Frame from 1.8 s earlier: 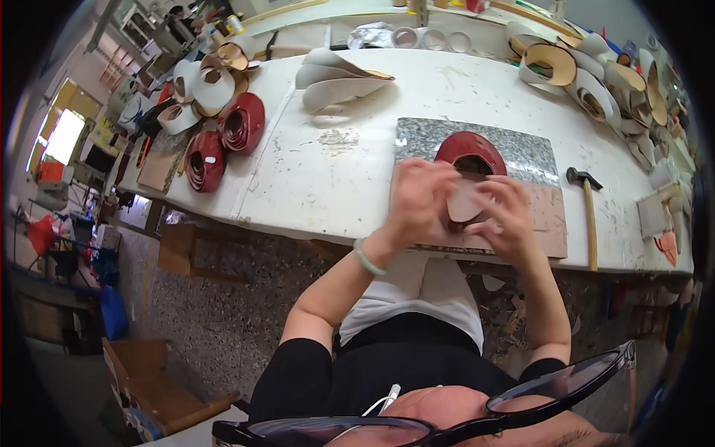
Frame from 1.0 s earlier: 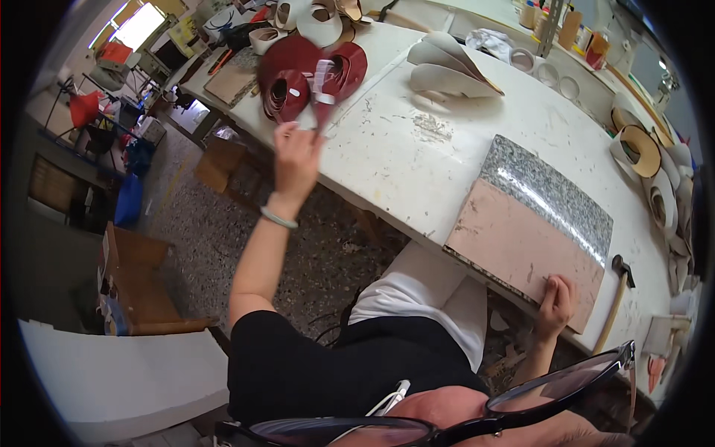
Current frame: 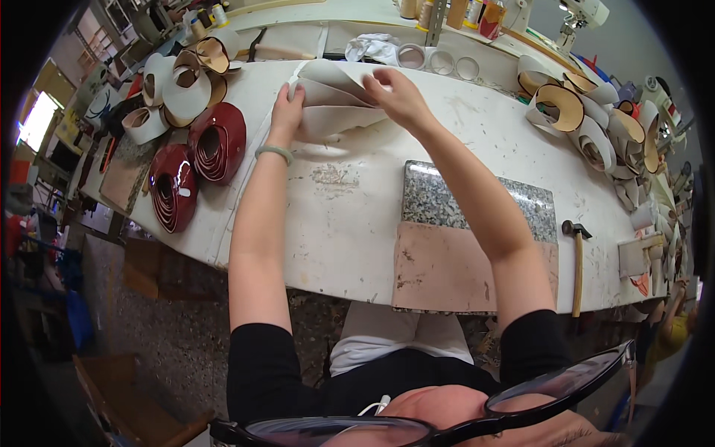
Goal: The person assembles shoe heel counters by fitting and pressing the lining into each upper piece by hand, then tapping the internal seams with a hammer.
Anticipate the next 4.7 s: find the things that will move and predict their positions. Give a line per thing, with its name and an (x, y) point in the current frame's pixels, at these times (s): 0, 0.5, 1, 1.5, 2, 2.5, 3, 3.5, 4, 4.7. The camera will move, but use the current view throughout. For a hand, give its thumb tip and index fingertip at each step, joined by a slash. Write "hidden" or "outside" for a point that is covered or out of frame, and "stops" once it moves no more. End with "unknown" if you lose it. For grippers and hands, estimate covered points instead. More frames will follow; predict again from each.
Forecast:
red shoe upper with beige lining: (335, 85) (449, 83) (530, 235) (493, 295) (491, 278) (527, 253) (551, 249) (505, 250) (510, 301) (488, 229)
nested stack of inside-out shoe uppers: (335, 114) (367, 115) (331, 159) stops
left hand: (300, 85)/(287, 84) (305, 108)/(293, 101) (286, 147)/(254, 135) (462, 277)/(463, 259) (475, 225)/(464, 233) (504, 260)/(511, 245) (538, 243)/(555, 240) (454, 222)/(493, 219) (512, 308)/(510, 279) (462, 263)/(455, 252)
right hand: (362, 79)/(374, 76) (504, 53)/(486, 40) (526, 236)/(524, 221) (464, 285)/(450, 257) (483, 273)/(473, 265) (589, 258)/(569, 235) (615, 268)/(591, 253) (512, 319)/(510, 265) (518, 318)/(514, 303) (483, 271)/(494, 257)

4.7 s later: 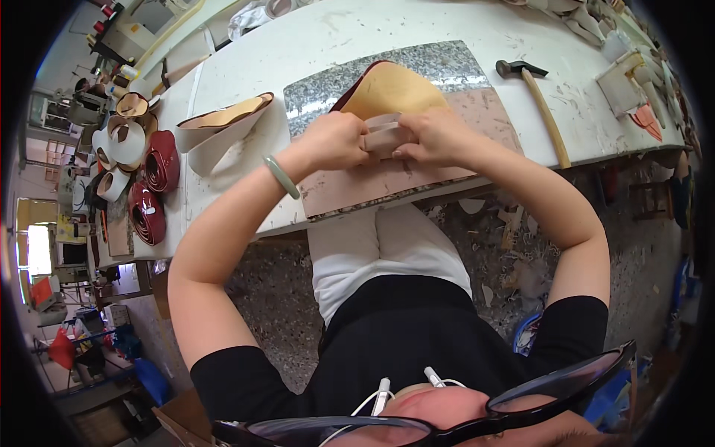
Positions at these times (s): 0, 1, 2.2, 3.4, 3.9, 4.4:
red shoe upper with beige lining: (388, 110) (386, 110) (428, 159) (381, 120) (374, 120) (357, 123)
left hand: (367, 156)/(359, 149) (372, 157)/(359, 156) (402, 162)/(404, 170) (377, 150)/(367, 147) (372, 152)/(356, 143) (356, 159)/(346, 150)
right hand: (400, 153)/(409, 134) (406, 159)/(399, 154) (493, 177)/(473, 172) (437, 180)/(428, 173) (408, 171)/(405, 166) (398, 176)/(399, 174)

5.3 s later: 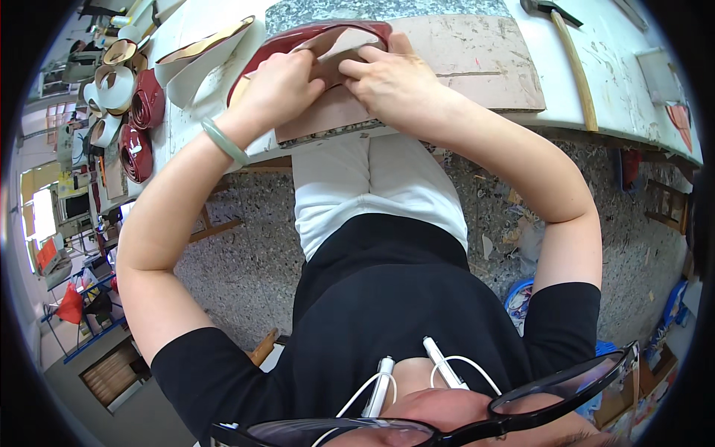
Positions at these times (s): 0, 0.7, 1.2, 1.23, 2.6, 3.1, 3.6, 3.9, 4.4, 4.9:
red shoe upper with beige lining: (318, 54) (318, 55) (373, 81) (373, 83) (372, 85) (395, 96) (394, 100) (392, 98) (391, 97) (383, 96)
right hand: (369, 94)/(359, 88) (394, 42)/(376, 63) (403, 103)/(394, 96) (404, 102)/(395, 96) (411, 55)/(429, 50) (429, 103)/(441, 39) (425, 97)/(438, 78) (419, 85)/(443, 85) (422, 81)/(435, 59) (434, 110)/(410, 83)

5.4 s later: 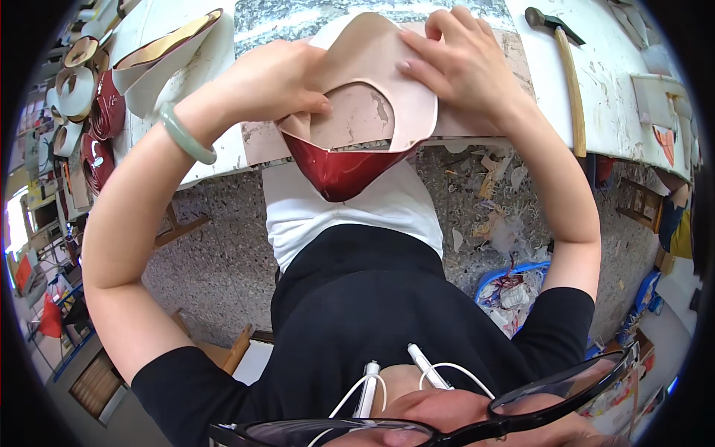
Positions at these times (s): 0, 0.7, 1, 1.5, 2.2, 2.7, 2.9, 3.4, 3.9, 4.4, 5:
red shoe upper with beige lining: (360, 110) (348, 99) (345, 97) (339, 94) (358, 99) (361, 104) (358, 98) (357, 93) (357, 98) (357, 98) (352, 90)
left hand: (327, 103)/(317, 80) (330, 62)/(320, 43) (305, 84)/(305, 67) (290, 87)/(283, 71) (308, 74)/(304, 57) (306, 67)/(299, 59) (303, 75)/(297, 62) (298, 76)/(281, 68) (291, 72)/(287, 66) (295, 76)/(287, 59) (283, 77)/(290, 61)
right hand: (414, 63)/(399, 41) (383, 88)/(363, 66) (380, 89)/(362, 68) (357, 82)/(333, 64) (341, 60)/(352, 45) (329, 69)/(330, 51) (322, 69)/(325, 47) (320, 68)/(330, 50) (337, 61)/(328, 54) (334, 65)/(337, 30) (352, 100)/(334, 68)

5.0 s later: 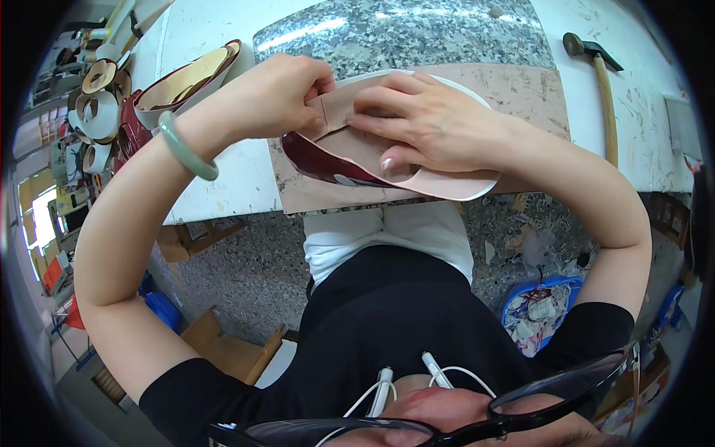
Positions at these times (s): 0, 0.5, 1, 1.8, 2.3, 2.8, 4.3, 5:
red shoe upper with beige lining: (385, 140) (381, 141) (378, 149) (416, 115) (414, 117) (409, 109) (324, 202) (292, 161)
left hand: (314, 126)/(319, 105) (312, 105)/(310, 87) (307, 149)/(320, 107) (314, 99)/(328, 63) (311, 81)/(321, 55) (310, 85)/(313, 64) (197, 115)/(274, 78) (271, 192)/(303, 157)
right hand: (385, 153)/(366, 117) (363, 178)/(348, 139) (354, 116)/(326, 96) (357, 129)/(337, 104) (379, 157)/(351, 137) (369, 139)/(338, 127) (255, 98)/(169, 150) (283, 228)/(279, 171)

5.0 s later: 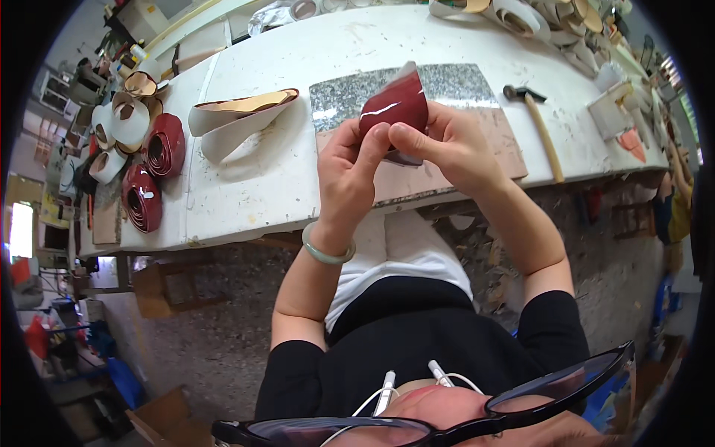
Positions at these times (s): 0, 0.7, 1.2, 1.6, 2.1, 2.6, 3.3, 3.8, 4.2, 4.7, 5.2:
red shoe upper with beige lining: (395, 112) (372, 148) (387, 139) (402, 143) (415, 141) (423, 128) (429, 119) (429, 126) (408, 151) (412, 154) (417, 166)
left hand: (377, 131)/(389, 123) (354, 157)/(371, 153) (361, 161)/(384, 139) (381, 169)/(395, 142) (387, 157)/(398, 132) (366, 140)/(360, 114) (371, 152)/(357, 107) (373, 156)/(364, 117) (347, 145)/(340, 118) (344, 140)/(344, 114) (345, 145)/(351, 120)
right hand: (395, 134)/(379, 124) (378, 178)/(375, 192) (403, 149)/(392, 162) (417, 151)/(403, 157) (426, 155)/(425, 163) (391, 146)/(376, 134) (402, 158)/(386, 148) (400, 139)/(393, 123) (391, 184)/(388, 157) (411, 198)/(397, 153) (390, 211)/(376, 181)

